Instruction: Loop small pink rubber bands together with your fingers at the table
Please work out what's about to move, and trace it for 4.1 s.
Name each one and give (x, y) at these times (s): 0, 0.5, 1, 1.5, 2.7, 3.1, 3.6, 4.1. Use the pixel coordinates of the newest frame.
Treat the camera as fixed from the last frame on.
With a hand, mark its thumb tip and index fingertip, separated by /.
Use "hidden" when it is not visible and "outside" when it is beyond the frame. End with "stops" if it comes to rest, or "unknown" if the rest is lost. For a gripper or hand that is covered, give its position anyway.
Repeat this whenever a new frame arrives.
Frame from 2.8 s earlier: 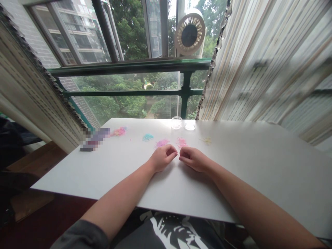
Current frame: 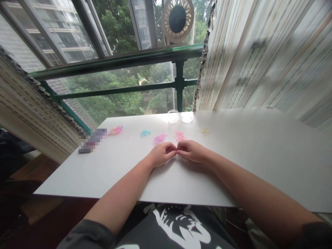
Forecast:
right hand: (177, 153)/(180, 154) (178, 152)/(181, 153) (179, 152)/(181, 153) (179, 151)/(181, 153) (179, 147)/(180, 149) stops

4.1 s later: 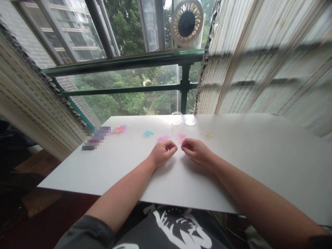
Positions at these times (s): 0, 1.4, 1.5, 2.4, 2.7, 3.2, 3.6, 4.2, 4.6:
left hand: (177, 149)/(177, 150) (180, 155)/(179, 156) (180, 155)/(179, 156) (180, 156)/(179, 156) (180, 156)/(179, 157) (180, 157)/(179, 156) (179, 154)/(178, 155) stops

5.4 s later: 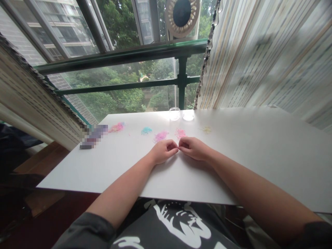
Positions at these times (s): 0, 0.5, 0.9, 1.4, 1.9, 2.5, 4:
left hand: (178, 150)/(177, 151) (178, 151)/(177, 151) (178, 151)/(177, 151) (178, 151)/(177, 152) (177, 150)/(177, 150) (176, 147)/(176, 148) (154, 138)/(156, 137)

